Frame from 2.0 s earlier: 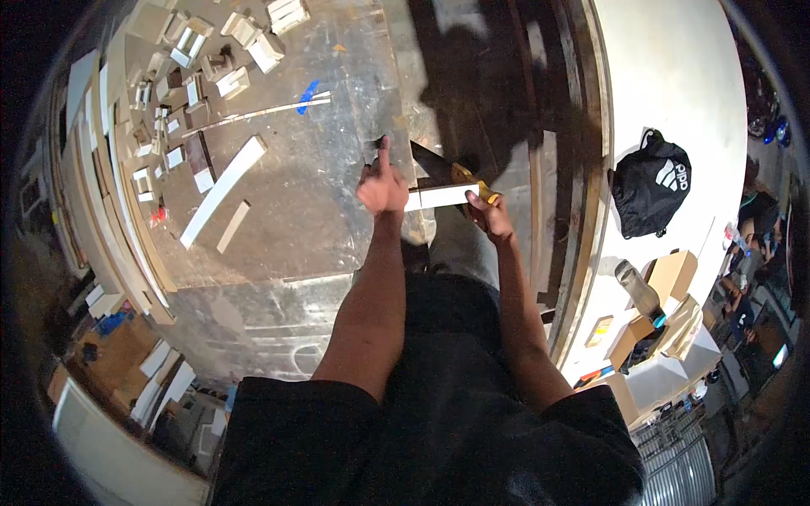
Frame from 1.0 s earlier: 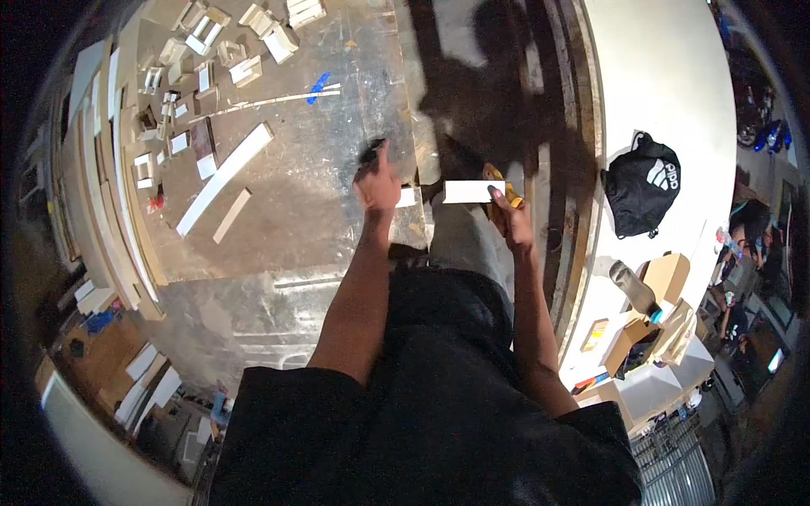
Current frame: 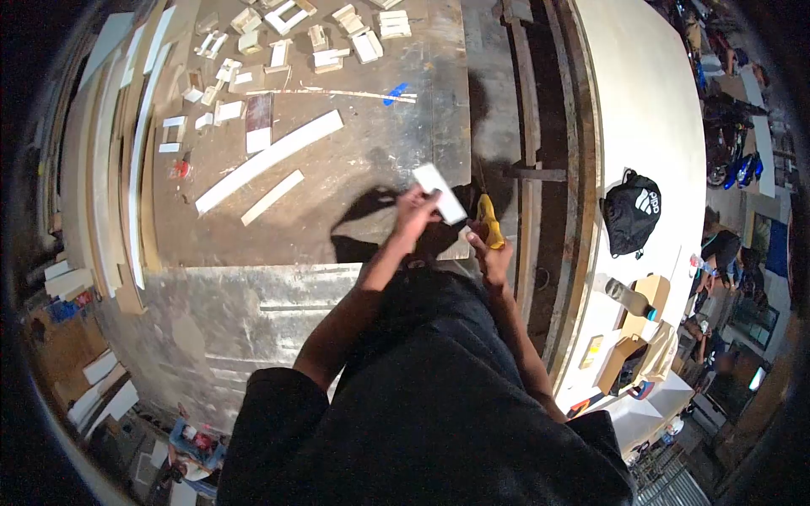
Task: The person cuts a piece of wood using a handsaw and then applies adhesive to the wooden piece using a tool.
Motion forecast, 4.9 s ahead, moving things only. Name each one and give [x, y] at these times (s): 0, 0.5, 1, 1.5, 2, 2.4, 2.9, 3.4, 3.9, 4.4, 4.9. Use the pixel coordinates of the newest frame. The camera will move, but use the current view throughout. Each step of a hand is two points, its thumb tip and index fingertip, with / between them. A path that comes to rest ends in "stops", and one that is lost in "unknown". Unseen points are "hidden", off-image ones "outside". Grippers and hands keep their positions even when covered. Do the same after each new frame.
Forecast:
handsaw with yellow handle: [485, 202] [499, 234] [522, 227] [521, 187] [508, 190] [519, 192] [521, 181] [515, 174] [512, 183] [495, 186] [489, 166]
longer white-faced wood block: [439, 194] [325, 180] stops
short white-faced wood block: [427, 196] [424, 196] [460, 186] [496, 207] [458, 185] [467, 185] hidden hidden hidden [472, 181] [473, 179]
left hand: [439, 193]/[438, 189] [426, 196]/[414, 176] [459, 204]/[459, 175] [505, 226]/[500, 207] [458, 199]/[468, 163] [474, 160]/[474, 131] [472, 156]/[464, 136] [477, 151]/[468, 136] [466, 149]/[463, 135] [466, 151]/[469, 137] [475, 169]/[471, 161]
right hand: [472, 233]/[476, 228] [502, 249]/[498, 255] [516, 248]/[512, 257] [519, 206]/[516, 213] [516, 205]/[512, 218] [522, 209]/[516, 222] [538, 211]/[527, 225] [533, 188]/[529, 208] [527, 189]/[523, 205] [479, 204]/[480, 205] [473, 191]/[474, 192]

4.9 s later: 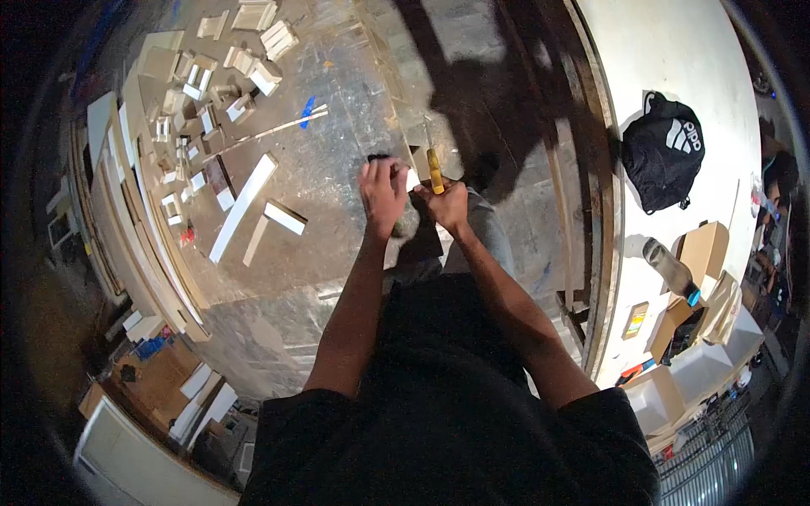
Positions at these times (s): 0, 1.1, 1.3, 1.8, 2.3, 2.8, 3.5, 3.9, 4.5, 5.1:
handsaw with yellow handle: [432, 152] [397, 209] [380, 221] [330, 228] [317, 217] [306, 225] [296, 250] stops
short white-faced wood block: [409, 180] [306, 242] [266, 263] [196, 329] [192, 329] [193, 327] [205, 343] [173, 330] [148, 329] [142, 329]
thin plain wooden strip: [254, 240] [254, 240] [254, 240] [254, 240] [254, 240] [254, 240] [258, 247] [184, 291] [159, 298] [145, 313]
left hand: [403, 170]/[397, 162] [313, 249]/[297, 235] [272, 271]/[260, 257] [205, 333]/[184, 320] [193, 337]/[183, 316] [188, 333]/[188, 319] [203, 350]/[198, 333] [175, 337]/[169, 322] [150, 335]/[142, 319] [142, 335]/[137, 319]
right hand: [420, 188]/[425, 186] [403, 288]/[420, 286] [385, 300]/[388, 290] [331, 286]/[332, 281] [308, 268]/[317, 259] [291, 271]/[303, 264] [249, 265]/[244, 253] [182, 315]/[172, 308] [159, 328]/[147, 317] [142, 343]/[136, 334]

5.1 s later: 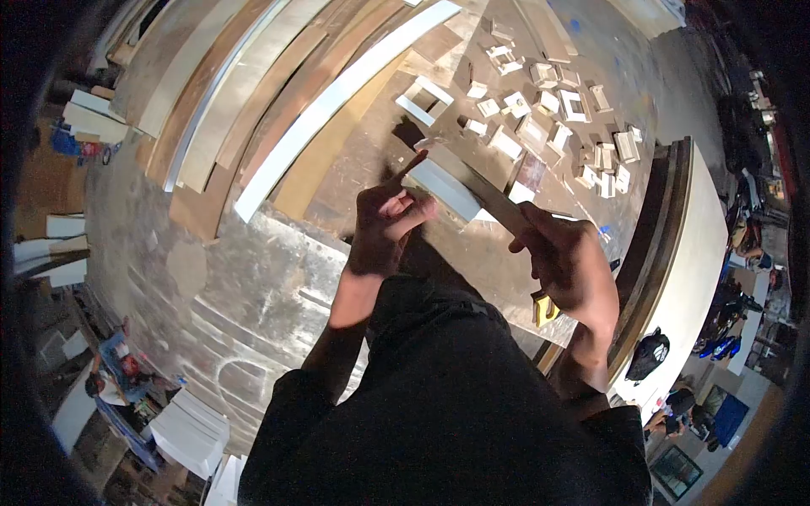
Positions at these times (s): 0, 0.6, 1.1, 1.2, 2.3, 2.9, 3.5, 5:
short white-faced wood block: [442, 191] [454, 197] [466, 205] [468, 205] [478, 232] [480, 224] [476, 215] [472, 230]
thin plain wooden strip: [478, 187] [489, 197] [494, 206] [497, 206] [509, 225] [507, 219] [506, 222] [501, 238]
left hand: [433, 198]/[426, 154] [441, 208]/[442, 176] [454, 214]/[456, 192] [455, 212]/[456, 187] [474, 246]/[458, 190] [468, 238]/[460, 191] [466, 223]/[459, 179] [459, 229]/[468, 202]
right hand: [536, 251]/[520, 214] [543, 260]/[527, 223] [540, 272]/[530, 230] [540, 272]/[531, 228] [536, 271]/[527, 246] [550, 274]/[537, 256] [551, 274]/[538, 236] [532, 286]/[533, 268]

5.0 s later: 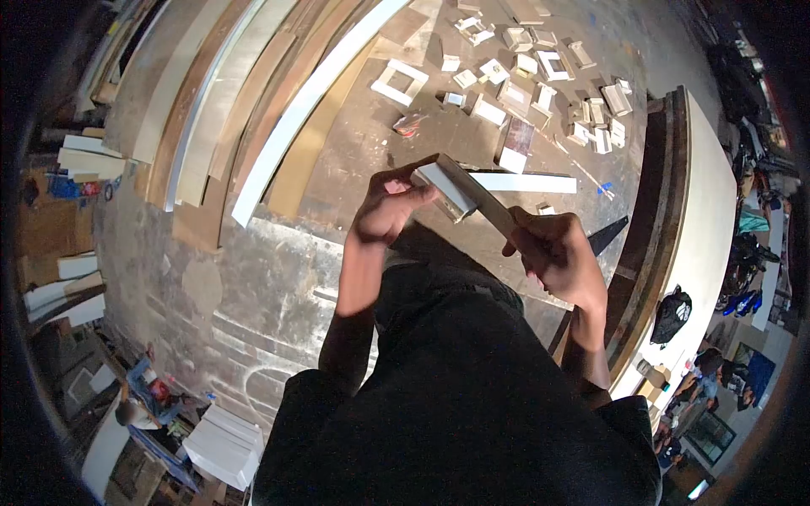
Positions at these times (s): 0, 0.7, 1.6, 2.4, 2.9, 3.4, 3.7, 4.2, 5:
handsaw with yellow handle: [599, 240] [599, 240] [599, 240] [599, 240] [599, 240] [599, 240] [599, 240] [599, 240] [629, 264]
short white-faced wood block: [445, 191] [456, 208] [475, 233] [465, 229] [428, 217] [418, 221] stops
thin plain wooden strip: [480, 196] [475, 204] [493, 231] [504, 231] [554, 244] [586, 277] [597, 291] [603, 285] [582, 254]
left hand: [431, 191]/[438, 164] [454, 209]/[452, 183] [476, 232]/[470, 217] [465, 229]/[459, 211] [432, 221]/[418, 204] [591, 284]/[594, 269] [590, 295]/[586, 287] [584, 285]/[576, 278] [566, 255]/[558, 252]
right hand: [517, 240]/[516, 221] [498, 229]/[501, 212] [500, 238]/[496, 229] [513, 238]/[509, 226] [559, 252]/[557, 241] [583, 283]/[593, 271] [600, 298]/[608, 282] [612, 287]/[621, 286] [555, 281]/[566, 277]

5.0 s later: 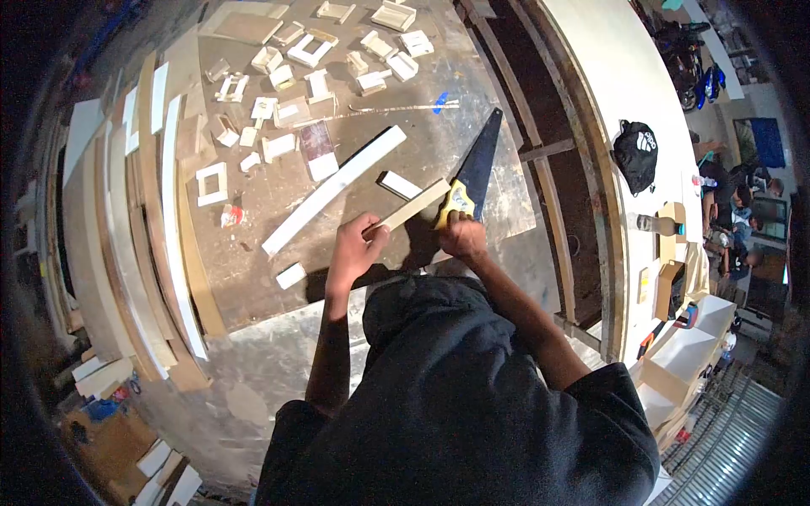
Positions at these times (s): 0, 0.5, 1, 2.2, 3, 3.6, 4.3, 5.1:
handsaw with yellow handle: [472, 175] [504, 172] [599, 184] [558, 162] [557, 176] [550, 183] [546, 190] [546, 190]
thin plain wooden strip: [408, 210] [459, 193] [541, 183] [541, 179] stops
left hand: [386, 228]/[379, 230] [436, 208]/[431, 204] [529, 184]/[526, 180] [538, 180]/[532, 175] [522, 184]/[520, 174] [525, 181]/[523, 175] [520, 183]/[520, 175] [521, 167]/[524, 164]
right hand: [444, 233]/[452, 221] [500, 222]/[508, 216] [603, 209]/[601, 210] [564, 170]/[569, 173] [583, 205]/[582, 211] [573, 218]/[575, 222] [564, 231]/[566, 231] [564, 230]/[564, 231]

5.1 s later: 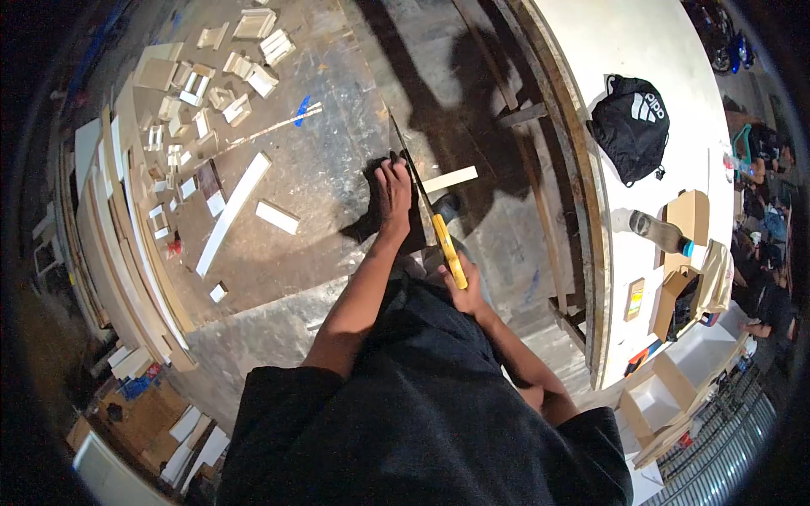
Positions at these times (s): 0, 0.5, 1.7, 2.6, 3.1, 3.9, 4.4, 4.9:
handsaw with yellow handle: [429, 205] [431, 198] [424, 184] [413, 178] [412, 168] [406, 152] [405, 165] [410, 175]
thin plain wooden strip: [438, 182] [439, 183] [438, 178] [433, 174] [432, 169] stops
left hand: [399, 175]/[400, 171] [396, 161]/[396, 158] [389, 164]/[382, 151] [388, 154]/[377, 135] [390, 153]/[379, 136] [390, 152]/[380, 135] stops
right hand: [439, 268]/[447, 266] [440, 260]/[446, 262] [436, 228]/[440, 231] [417, 222]/[422, 229] [419, 208]/[425, 217] [416, 178]/[424, 186] [418, 198]/[426, 210] [420, 215]/[426, 226]

